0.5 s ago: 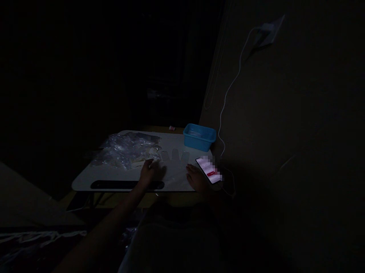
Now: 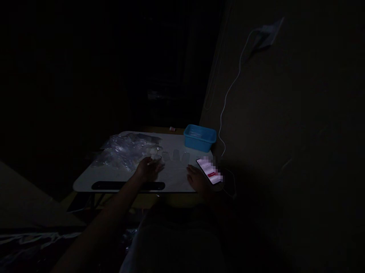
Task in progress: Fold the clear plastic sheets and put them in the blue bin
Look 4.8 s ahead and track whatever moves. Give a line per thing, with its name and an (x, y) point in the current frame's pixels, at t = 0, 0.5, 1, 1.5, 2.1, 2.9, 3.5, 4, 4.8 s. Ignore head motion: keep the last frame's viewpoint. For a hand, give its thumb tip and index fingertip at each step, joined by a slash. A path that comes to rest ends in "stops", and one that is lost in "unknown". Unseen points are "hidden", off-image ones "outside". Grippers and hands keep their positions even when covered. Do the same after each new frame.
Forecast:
right hand: (188, 175)/(186, 168) (188, 175)/(185, 168) (188, 176)/(185, 168) (188, 176)/(186, 168) (191, 174)/(188, 163) (177, 171)/(172, 166) (177, 172)/(172, 167) stops

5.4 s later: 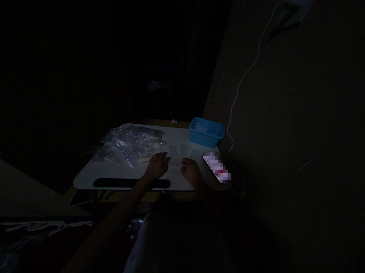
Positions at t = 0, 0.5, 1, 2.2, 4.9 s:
right hand: (183, 167)/(179, 163) (184, 166)/(180, 163) (184, 167)/(180, 165) (183, 168)/(178, 168) (198, 168)/(199, 165)

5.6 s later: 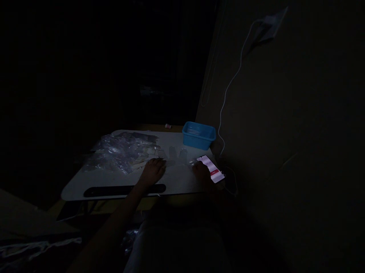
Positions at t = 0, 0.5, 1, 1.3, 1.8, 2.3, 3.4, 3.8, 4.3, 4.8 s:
left hand: (164, 166)/(166, 162) (165, 167)/(166, 162) (168, 169)/(171, 163) (171, 175)/(177, 168) stops
right hand: (195, 166)/(195, 167) (188, 169)/(190, 157) (182, 175)/(178, 171) (182, 176)/(177, 171) (186, 173)/(182, 173) (192, 170)/(188, 158) (195, 175)/(190, 176) (196, 173)/(192, 176) (196, 175)/(191, 180) (196, 176)/(191, 180)

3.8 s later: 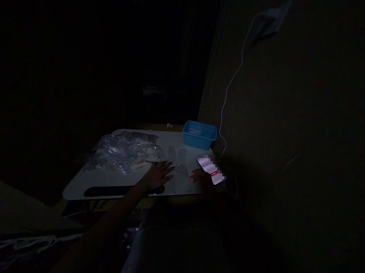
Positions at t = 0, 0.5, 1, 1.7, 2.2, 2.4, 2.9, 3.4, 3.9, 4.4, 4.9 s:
left hand: (171, 177)/(175, 168) (172, 176)/(176, 164) (171, 175)/(174, 167) (171, 175)/(174, 167) (171, 175)/(174, 167) (172, 175)/(175, 165) (171, 176)/(174, 167) (171, 176)/(176, 166) (171, 176)/(176, 168) (171, 175)/(174, 167) (157, 170)/(162, 166)
right hand: (196, 173)/(192, 176) (195, 176)/(190, 180) (195, 177)/(190, 180) (196, 179)/(188, 176) (193, 182)/(185, 173) (193, 182)/(185, 173) (194, 182)/(185, 174) (194, 182)/(186, 174) (194, 182)/(185, 174) (193, 181)/(186, 174) (193, 187)/(186, 173)

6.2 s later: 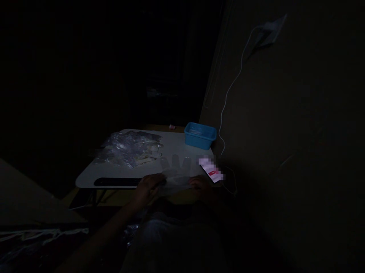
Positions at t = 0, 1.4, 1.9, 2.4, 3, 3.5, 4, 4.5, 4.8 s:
clear plastic glove: (176, 176) (177, 168) (181, 167) (183, 167) (184, 168) (184, 168) (185, 168) (181, 166) (178, 167)
left hand: (160, 186)/(165, 178) (165, 172)/(162, 168) (166, 173)/(170, 166) (172, 176)/(175, 168) (177, 175)/(178, 167) (178, 177)/(176, 167) (178, 177)/(176, 166) (174, 174)/(172, 164) (172, 176)/(173, 165)
right hand: (191, 187)/(188, 186) (192, 172)/(192, 166) (194, 170)/(195, 160) (197, 172)/(195, 164) (197, 172)/(195, 164) (198, 172)/(197, 164) (198, 174)/(197, 163) (197, 173)/(194, 163) (170, 171)/(170, 163)

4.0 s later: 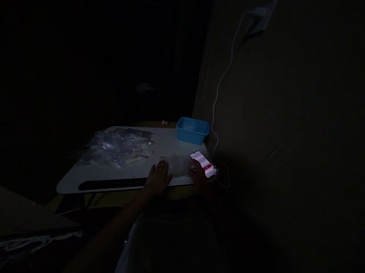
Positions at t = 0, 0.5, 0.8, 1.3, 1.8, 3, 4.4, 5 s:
clear plastic glove: (177, 165) (174, 163) (171, 164) (172, 165) (170, 164) (169, 162) (170, 165) (168, 164)
left hand: (171, 174)/(168, 164) (167, 172)/(165, 162) (164, 174)/(165, 163) (167, 172)/(165, 162) (158, 169)/(155, 161) (168, 169)/(166, 160) (165, 167)/(161, 157) (165, 167)/(161, 157)
right hand: (191, 170)/(190, 160) (190, 169)/(187, 160) (162, 170)/(161, 161) (176, 172)/(181, 162) (177, 172)/(182, 162) (168, 167)/(171, 159) (178, 164)/(181, 156) (171, 167)/(173, 158)

